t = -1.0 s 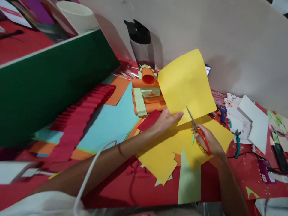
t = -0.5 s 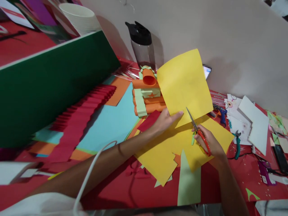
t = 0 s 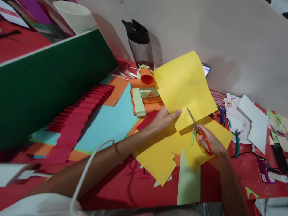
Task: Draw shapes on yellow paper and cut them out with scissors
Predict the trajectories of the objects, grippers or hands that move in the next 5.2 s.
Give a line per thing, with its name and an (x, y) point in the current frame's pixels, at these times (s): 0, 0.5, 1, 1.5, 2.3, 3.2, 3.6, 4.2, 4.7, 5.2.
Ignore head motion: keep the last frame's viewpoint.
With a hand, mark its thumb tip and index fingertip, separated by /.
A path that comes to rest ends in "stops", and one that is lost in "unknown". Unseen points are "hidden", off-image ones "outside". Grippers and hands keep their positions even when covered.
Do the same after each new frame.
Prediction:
yellow paper sheet: (184, 89) (185, 89) (186, 89) (186, 90) (185, 93) (184, 93) (184, 93) (185, 96) (186, 98) (186, 100)
left hand: (184, 110)/(184, 107) (185, 111)/(185, 107) (186, 112)/(186, 108) (186, 112)/(186, 108) (184, 109)/(185, 105) (186, 112)/(186, 106) (185, 112)/(186, 108) (187, 114)/(187, 111) (189, 116)/(189, 112) (187, 112)/(188, 109)

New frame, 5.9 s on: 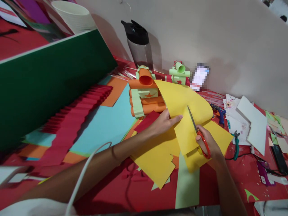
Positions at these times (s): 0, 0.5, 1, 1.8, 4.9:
yellow paper sheet: (185, 109) (185, 110) (186, 112) (187, 114) (209, 109)
red-handled scissors: (197, 131) (197, 131) (198, 131) (197, 132) (237, 137)
right hand: (193, 135)/(190, 134) (192, 134)/(190, 134) (192, 133)/(191, 135) (191, 133)/(191, 135) (222, 123)/(230, 118)

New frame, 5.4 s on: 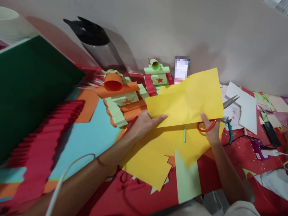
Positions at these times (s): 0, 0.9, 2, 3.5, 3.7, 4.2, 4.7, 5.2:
yellow paper sheet: (189, 101) (179, 85) (180, 90) (180, 91) (180, 91) (178, 91) (180, 91) (181, 92)
red-handled scissors: (217, 115) (210, 119) (197, 121) hidden (195, 120) stops
left hand: (170, 116)/(167, 111) (160, 104)/(154, 97) (162, 106)/(159, 102) (163, 108)/(161, 107) (162, 108)/(160, 104) (163, 108)/(161, 104) (165, 109)/(163, 106) (165, 109)/(164, 106)
right hand: (201, 113)/(207, 107) (214, 122)/(203, 120) (195, 123)/(193, 125) unknown

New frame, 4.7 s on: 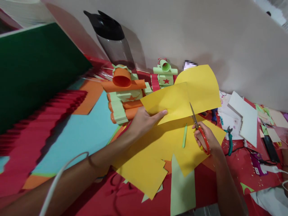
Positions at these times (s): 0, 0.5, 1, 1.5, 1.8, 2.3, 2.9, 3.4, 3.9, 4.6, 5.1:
yellow paper sheet: (186, 95) (186, 96) (187, 97) (190, 98) (189, 100) (182, 104) (183, 106) (186, 119) (189, 128) (179, 124) (177, 125)
red-handled scissors: (197, 126) (197, 126) (198, 126) (198, 125) (198, 125) (198, 125) (200, 126) (209, 132) (212, 136) (204, 134) (203, 133)
left hand: (169, 111)/(167, 108) (170, 111)/(168, 108) (171, 112)/(169, 108) (173, 114)/(171, 109) (173, 114)/(170, 110) (170, 114)/(171, 114) (173, 116)/(172, 113) (170, 103)/(174, 97) (192, 124)/(198, 109) (189, 121)/(192, 110) (188, 122)/(192, 111)
right hand: (193, 128)/(193, 129) (193, 129)/(193, 129) (193, 128)/(193, 130) (194, 128)/(193, 129) (192, 129)/(194, 130) (192, 130)/(193, 128) (193, 130)/(194, 130) (204, 137)/(204, 137) (208, 142)/(206, 140) (199, 143)/(201, 139) (197, 142)/(200, 138)

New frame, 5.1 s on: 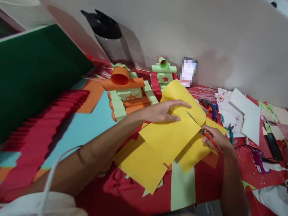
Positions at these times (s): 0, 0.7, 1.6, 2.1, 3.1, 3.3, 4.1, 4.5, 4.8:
left hand: (186, 119)/(191, 108) (186, 118)/(190, 111) (186, 118)/(191, 112) (186, 118)/(191, 112) (186, 117)/(190, 110) (185, 118)/(190, 112) (186, 112)/(190, 108) stops
right hand: (197, 139)/(200, 136) (196, 145)/(201, 135) (198, 144)/(204, 130) (199, 143)/(203, 130) (196, 143)/(203, 130) (195, 143)/(203, 129) (196, 137)/(205, 128) stops

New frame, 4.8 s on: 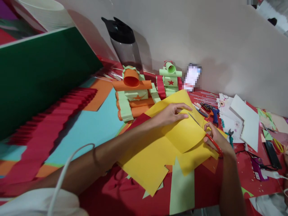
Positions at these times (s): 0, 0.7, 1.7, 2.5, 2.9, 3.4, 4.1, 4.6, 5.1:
yellow paper sheet: (178, 122) (175, 112) (176, 115) (174, 115) (174, 116) (175, 116) (180, 113) (183, 115) (179, 116)
red-handled scissors: (206, 134) (202, 119) (201, 120) (200, 120) (200, 120) (199, 121) (205, 120) (210, 122) (209, 124)
left hand: (191, 116)/(191, 112) (186, 106)/(188, 102) (186, 108)/(188, 103) (185, 109)/(189, 102) (185, 110)/(189, 103) (185, 110)/(189, 102) (184, 113)/(190, 97) (182, 108)/(186, 96) (185, 110)/(187, 103)
right hand: (198, 140)/(205, 132) (196, 127)/(202, 118) (195, 130)/(202, 119) (192, 130)/(201, 119) (192, 129)/(200, 118) (191, 129)/(199, 119) (198, 127)/(204, 119) (205, 128)/(209, 120) (205, 133)/(208, 123)

